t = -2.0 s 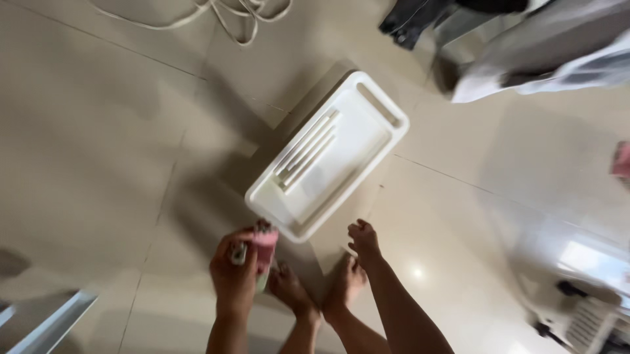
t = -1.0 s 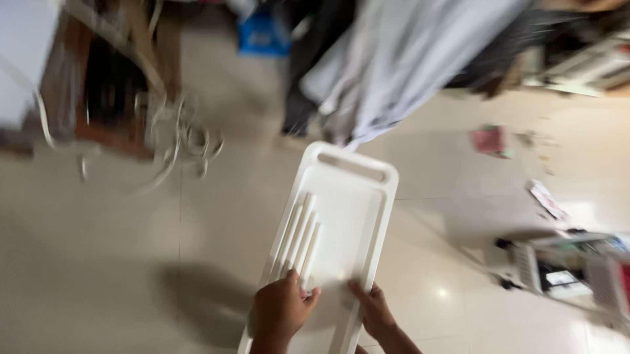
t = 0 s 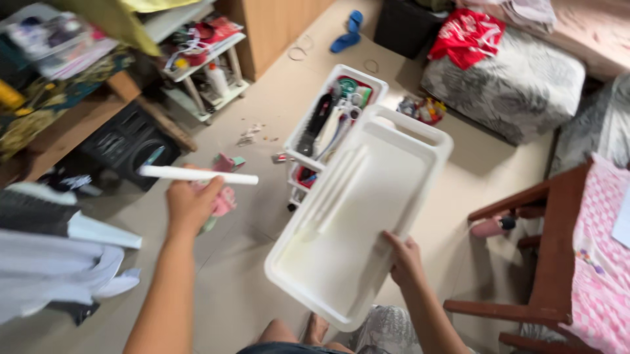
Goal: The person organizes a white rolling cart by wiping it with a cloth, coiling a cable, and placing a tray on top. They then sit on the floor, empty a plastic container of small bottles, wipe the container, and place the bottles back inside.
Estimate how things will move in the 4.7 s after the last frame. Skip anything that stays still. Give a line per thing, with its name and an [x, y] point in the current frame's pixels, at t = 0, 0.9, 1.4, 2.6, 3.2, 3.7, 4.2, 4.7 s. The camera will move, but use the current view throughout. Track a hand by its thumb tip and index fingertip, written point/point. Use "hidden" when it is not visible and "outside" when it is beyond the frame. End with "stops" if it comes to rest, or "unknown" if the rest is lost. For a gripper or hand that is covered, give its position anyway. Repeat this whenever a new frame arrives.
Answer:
white plastic tray with handle slot: [359, 216] [398, 152] [401, 140] [409, 124] [402, 108] [405, 95] [408, 84] [407, 84]
pink and green cloth: [217, 204] [232, 145] [243, 132] [248, 122] [339, 102] [336, 78] [319, 73] [340, 73]
white plastic rod: [199, 175] [271, 150] hidden hidden [275, 116] stops
white plastic rod: [330, 187] [330, 187] [330, 187] [330, 187] [330, 187] [326, 34] [306, 44] [317, 53]
left hand: [219, 177]/[208, 173] [258, 157]/[256, 162] [260, 157]/[257, 159] [272, 128]/[268, 131] [364, 102]/[365, 93] [347, 67]/[340, 61] [322, 58]/[319, 59] [324, 66]/[321, 65]
right hand: [386, 234]/[386, 233] [413, 178]/[417, 177] [414, 164]/[417, 166] [426, 140]/[427, 143] [419, 122]/[417, 126] [423, 108]/[422, 112] [427, 97]/[426, 102] [426, 96]/[426, 101]

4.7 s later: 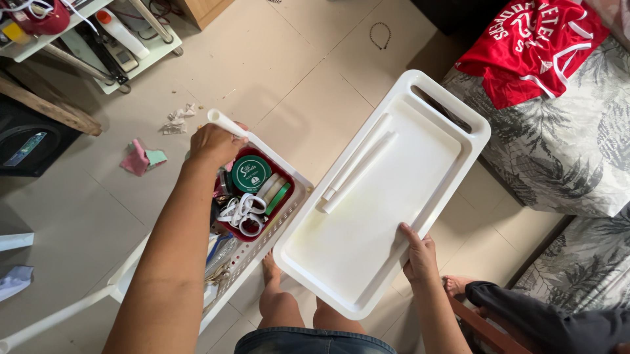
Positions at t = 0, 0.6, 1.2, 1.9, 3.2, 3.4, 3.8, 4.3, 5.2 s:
white plastic tray with handle slot: [382, 195] [388, 191] [386, 199] [418, 174] [419, 173] [415, 172] [410, 177] [397, 196] [394, 219]
pink and green cloth: [261, 173] [300, 195] [294, 208] [288, 224] [311, 245] [306, 253] [262, 338] outside [126, 329]
white plastic rod: [355, 157] [355, 157] [371, 187] [266, 190] [310, 196] stops
white plastic rod: [360, 172] [360, 172] [360, 172] [360, 172] [368, 181] [353, 181] [248, 255] outside [174, 342]
left hand: [245, 139]/[247, 132] [343, 179]/[343, 175] [362, 202]/[351, 194] [289, 192]/[281, 185] [365, 216]/[350, 211] [347, 221]/[344, 216] [260, 311]/[243, 281] outside [179, 337]/[174, 337]
right hand: [404, 225]/[404, 224] [409, 218]/[410, 215] [410, 224]/[409, 219] [443, 207]/[443, 204] [448, 205]/[446, 197] [441, 207]/[438, 196] [434, 227]/[435, 218] [424, 244]/[426, 231] [417, 275]/[422, 262]

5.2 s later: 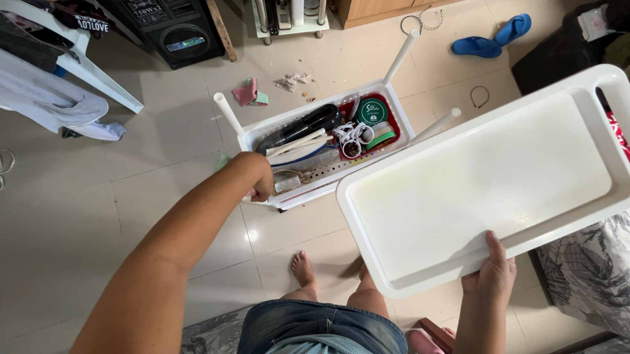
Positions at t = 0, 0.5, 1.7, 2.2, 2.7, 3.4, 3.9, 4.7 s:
white plastic tray with handle slot: [492, 182] [463, 182] [306, 113] [315, 123] [317, 121] [316, 120] [311, 123] [313, 141]
pink and green cloth: [223, 163] [236, 163] [149, 147] [171, 148] [172, 148] [171, 145] [163, 140] [168, 157]
left hand: [250, 198]/[250, 193] [262, 189]/[257, 188] [164, 94]/[167, 106] [190, 102]/[186, 105] [191, 102]/[187, 104] [190, 99]/[185, 102] [184, 96]/[178, 98] [185, 114]/[181, 114]
right hand: [492, 234]/[496, 231] [464, 229]/[468, 227] [476, 96]/[463, 103] [461, 113]/[454, 115] [459, 116]/[453, 117] [457, 116]/[451, 119] [453, 123]/[448, 124] [410, 41]/[409, 48]

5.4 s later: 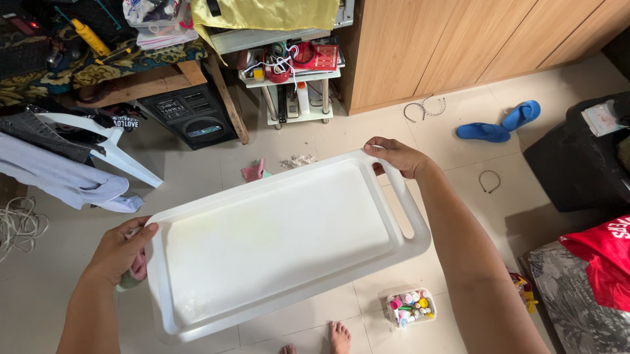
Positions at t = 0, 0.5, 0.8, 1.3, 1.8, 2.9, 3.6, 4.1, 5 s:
white plastic tray with handle slot: [285, 244] [285, 242] [288, 243] [294, 237] [312, 218] [320, 226] [321, 226] [315, 225] [287, 242]
pink and green cloth: [135, 269] [135, 267] [139, 266] [142, 263] [153, 251] [190, 247] [196, 246] [177, 349] [96, 252]
left hand: [156, 226]/[156, 225] [157, 225]/[157, 223] [160, 224]/[160, 223] [164, 220]/[165, 220] [169, 209]/[170, 203] [197, 214]/[210, 212] [190, 207]/[204, 207] [206, 304]/[214, 329] [123, 220]/[119, 208]
right hand: [363, 147]/[365, 154] [363, 148]/[366, 151] [364, 151]/[363, 153] [370, 154]/[370, 151] [380, 249]/[381, 237] [240, 321]/[237, 324] [241, 321]/[242, 323] [242, 317]/[243, 316] [392, 187]/[421, 175]

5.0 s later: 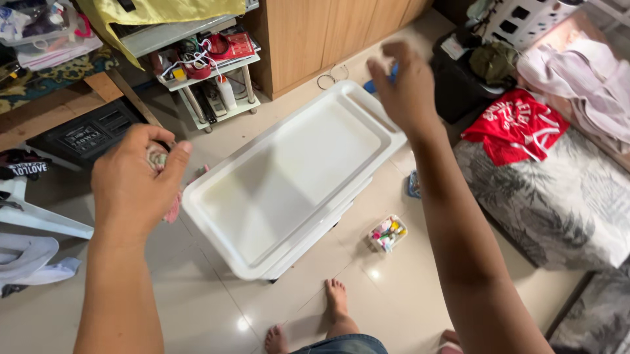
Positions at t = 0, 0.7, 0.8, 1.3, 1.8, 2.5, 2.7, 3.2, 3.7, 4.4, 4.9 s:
pink and green cloth: [169, 197] [165, 220] [156, 211] [170, 222] [202, 228] [409, 194] [439, 187] [411, 188] [417, 200] [423, 257] [383, 267]
left hand: [188, 158]/[174, 157] [215, 170]/[202, 181] [206, 161]/[193, 173] [212, 176]/[204, 185] [247, 189]/[238, 197] [416, 162]/[409, 176] [442, 157]/[438, 166] [408, 164]/[408, 172] [397, 179]/[404, 186] [399, 249]/[405, 251] [383, 246]/[382, 247]
right hand: [373, 77]/[387, 64] [346, 104]/[364, 80] [339, 82]/[354, 57] [325, 119]/[338, 92] [378, 137]/[389, 115] [554, 225]/[557, 216] [546, 231]/[544, 224] [496, 207]/[491, 205] [486, 199]/[479, 198] [460, 214]/[455, 214] [419, 227]/[415, 224]

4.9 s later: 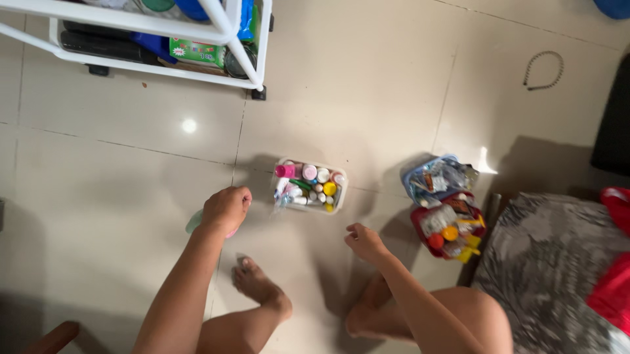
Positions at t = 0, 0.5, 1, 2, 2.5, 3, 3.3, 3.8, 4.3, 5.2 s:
pink and green cloth: [202, 222] [264, 199] [297, 203] [307, 181] [280, 176] [299, 193] [303, 207] [288, 202] [300, 218] [347, 195]
bottle with hot pink cap: [285, 171] [285, 171] [325, 186] [313, 156] [315, 159] stops
white bottle with pale pink cap: [309, 172] [309, 172] [309, 172] [335, 163] [326, 162] [328, 157] stops
white-capped bottle with yellow label: [323, 175] [323, 175] [323, 175] [372, 175] [361, 158] stops
small reddish bottle with clear cap: [339, 179] [339, 179] [339, 179] [382, 186] [378, 176] [375, 168] [378, 167] stops
white tube with blue band: [281, 187] [281, 187] [281, 187] [281, 187] [281, 187] [281, 187] [281, 187] [333, 204] [337, 203] [357, 162]
small white-capped vials: [319, 193] [319, 193] [319, 193] [319, 193] [319, 193] [319, 193] [319, 193] [347, 207] [375, 221] [405, 190]
left hand: [247, 201]/[246, 201] [292, 196]/[295, 175] [326, 197]/[329, 180] [327, 166]/[325, 152] [325, 169]/[325, 158] [324, 177]/[319, 144] [335, 202]/[332, 180] [324, 224]/[337, 203] [325, 207]/[331, 204] [349, 166]/[348, 155]
right hand: [347, 238]/[351, 228] [348, 199]/[353, 200] [372, 190]/[378, 179] [382, 178]/[378, 166] [368, 169]/[365, 156] [371, 178]/[372, 153] [367, 193]/[366, 176] [367, 214]/[354, 204] [374, 212]/[363, 197] [401, 187]/[400, 169]

